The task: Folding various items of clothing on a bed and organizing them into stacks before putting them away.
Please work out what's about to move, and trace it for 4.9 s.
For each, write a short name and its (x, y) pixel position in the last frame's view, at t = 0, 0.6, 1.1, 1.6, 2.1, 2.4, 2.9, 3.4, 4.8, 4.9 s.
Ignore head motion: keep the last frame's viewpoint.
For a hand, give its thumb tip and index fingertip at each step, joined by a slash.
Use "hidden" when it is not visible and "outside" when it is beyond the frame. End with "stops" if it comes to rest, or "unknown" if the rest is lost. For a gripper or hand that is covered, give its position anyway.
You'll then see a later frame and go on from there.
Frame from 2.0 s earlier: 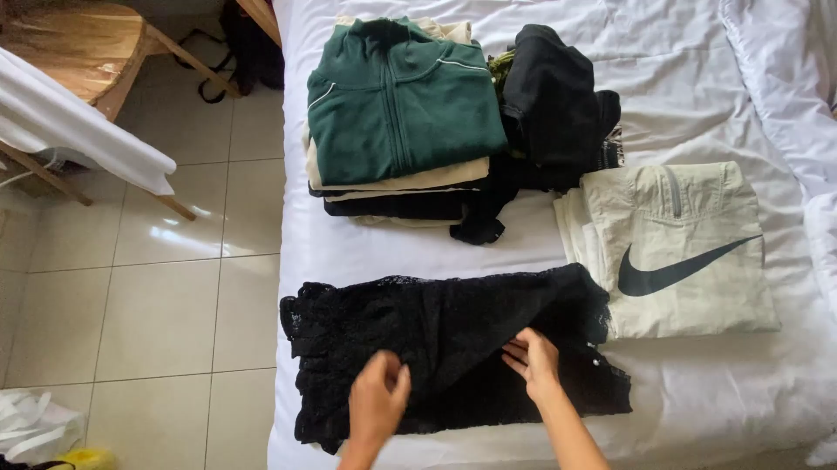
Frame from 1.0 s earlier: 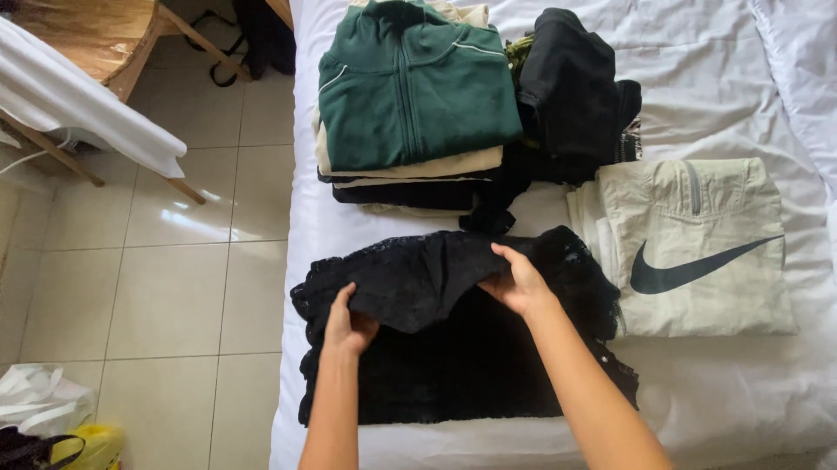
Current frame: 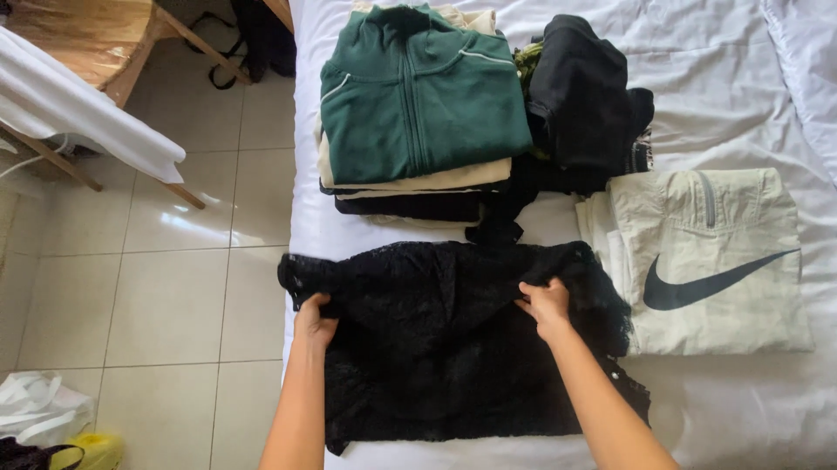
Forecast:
black lace top: (458, 339) (461, 339) (455, 336) (457, 336) (473, 310) (482, 315) (455, 353) (454, 350) (462, 355) (461, 352)
left hand: (334, 293)/(325, 288) (310, 256)/(289, 270) (284, 254)/(291, 229) (286, 202)/(293, 194) (333, 32)/(330, 7) (328, 79)/(342, 57) (293, 339)/(291, 339) (293, 329)/(296, 327) (324, 297)/(326, 314) (321, 311)/(322, 322)
right hand: (518, 284)/(542, 277) (485, 260)/(502, 250) (508, 259)/(505, 253) (527, 236)/(525, 224) (557, 209)/(557, 216) (563, 220)/(568, 227) (522, 284)/(511, 279) (523, 271)/(523, 267) (501, 314)/(505, 323) (511, 306)/(519, 314)

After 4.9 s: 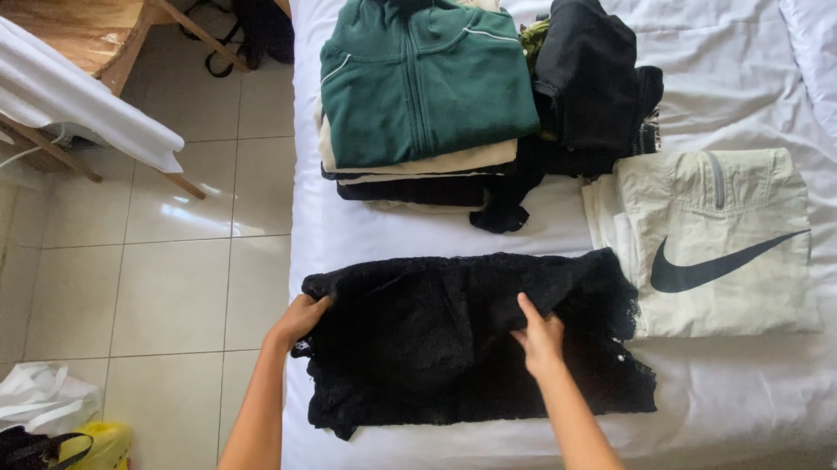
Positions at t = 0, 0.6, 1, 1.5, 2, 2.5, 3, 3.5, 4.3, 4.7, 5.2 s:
left hand: (327, 299)/(327, 311) (318, 276)/(317, 290) (332, 270)/(323, 281) (310, 343)/(315, 333) (312, 327)/(309, 332) (328, 306)/(316, 274) (465, 352)/(442, 287) (394, 287)/(378, 259) (338, 272)/(339, 268) (351, 264)/(330, 244) (431, 320)/(399, 269)
right hand: (519, 293)/(527, 301) (546, 274)/(566, 285) (569, 271)/(580, 281) (568, 300)/(588, 308) (523, 313)/(522, 322) (582, 276)/(587, 280) (595, 273)/(599, 274) (587, 274)/(599, 277) (578, 264)/(569, 260) (561, 260)/(551, 244) (465, 321)/(489, 273)

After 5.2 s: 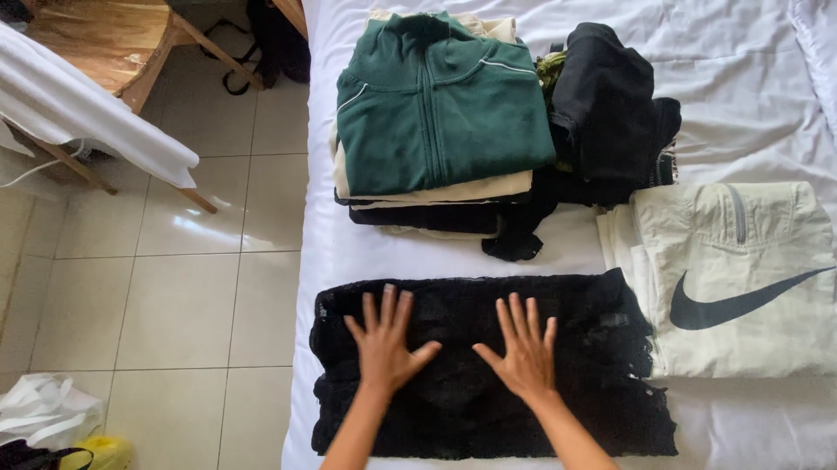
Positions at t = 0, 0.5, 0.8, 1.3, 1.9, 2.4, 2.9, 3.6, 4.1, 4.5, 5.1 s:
black lace top: (484, 366) (484, 366) (492, 371) (489, 368) (569, 380) (568, 377) (570, 375) (664, 410) (686, 417) (823, 329) (812, 106)
left hand: (439, 346)/(408, 293) (300, 345)/(310, 354) (332, 336)/(334, 342) (347, 333)/(352, 334) (675, 351)/(645, 329) (556, 309)/(524, 281) (550, 306)/(518, 279) (528, 350)/(548, 353) (603, 372)/(596, 349) (749, 318)/(726, 288) (750, 106)/(737, 73)
right hand: (475, 348)/(500, 299) (506, 353)/(533, 318) outside/(390, 393) (405, 438)/(388, 396) (580, 434)/(563, 415) (573, 448)/(582, 422) (580, 428)/(578, 438) outside/(800, 432) (816, 468)/(803, 405) outside outside

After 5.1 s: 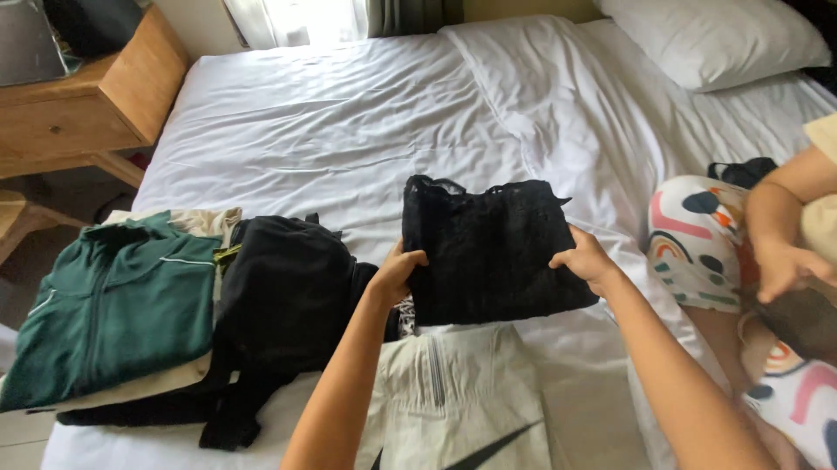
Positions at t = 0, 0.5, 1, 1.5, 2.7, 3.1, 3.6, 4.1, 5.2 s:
green zip-up jacket: (115, 311) (115, 311) (115, 311) (115, 311) (99, 319) outside outside outside outside
left hand: (429, 263)/(425, 233) (443, 259)/(410, 225) (464, 290)/(451, 256) (323, 331)/(272, 284) (21, 367)/(47, 361) outside outside outside outside
right hand: (550, 267)/(544, 232) (529, 242)/(555, 216) (511, 280)/(532, 264) (454, 283)/(471, 243) (143, 328)/(163, 313) outside outside outside outside

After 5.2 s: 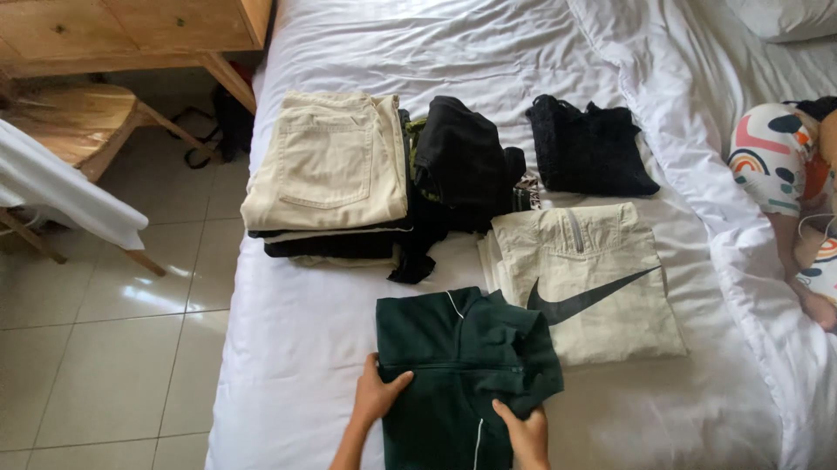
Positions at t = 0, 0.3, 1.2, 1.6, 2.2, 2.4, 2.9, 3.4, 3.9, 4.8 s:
green zip-up jacket: (460, 376) (461, 378) (405, 376) (361, 393) (342, 401) (339, 403) (344, 398) (369, 394) (367, 392) (384, 392)
left hand: (411, 372)/(384, 356) (430, 386)/(430, 350) (346, 347)/(352, 348) (233, 403)/(234, 395) (207, 362)/(237, 372) (213, 367)/(223, 351) (262, 394)/(255, 385) (333, 404)/(324, 409) (286, 339)/(276, 350) (279, 322)/(279, 327)
right hand: (495, 395)/(517, 393) (496, 415)/(517, 430) (361, 454)/(355, 431) outside (360, 407)/(352, 397) (328, 396)/(340, 392) (346, 400)/(346, 391) (444, 379)/(441, 343) (462, 366)/(469, 361) (513, 343)/(534, 335)

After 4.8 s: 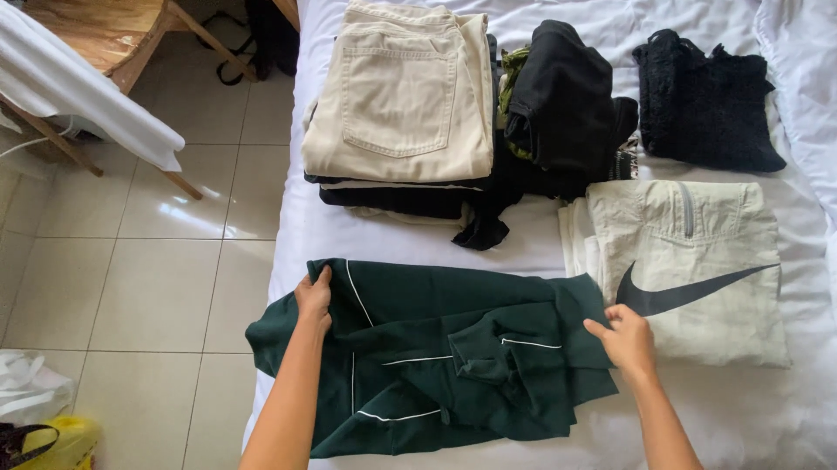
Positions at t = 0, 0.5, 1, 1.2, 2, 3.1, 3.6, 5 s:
left hand: (328, 267)/(327, 272) (327, 258)/(326, 264) (330, 245)/(326, 250) (341, 272)/(323, 277) (352, 341)/(341, 329) (374, 348)/(346, 344) (371, 388)/(363, 382) (338, 275)/(331, 266)
right hand: (582, 322)/(605, 316) (577, 282)/(586, 284) (573, 280)/(587, 277) (532, 302)/(548, 285) (501, 359)/(494, 323) (448, 433)/(447, 416) (547, 330)/(556, 348) (546, 286)/(557, 291)

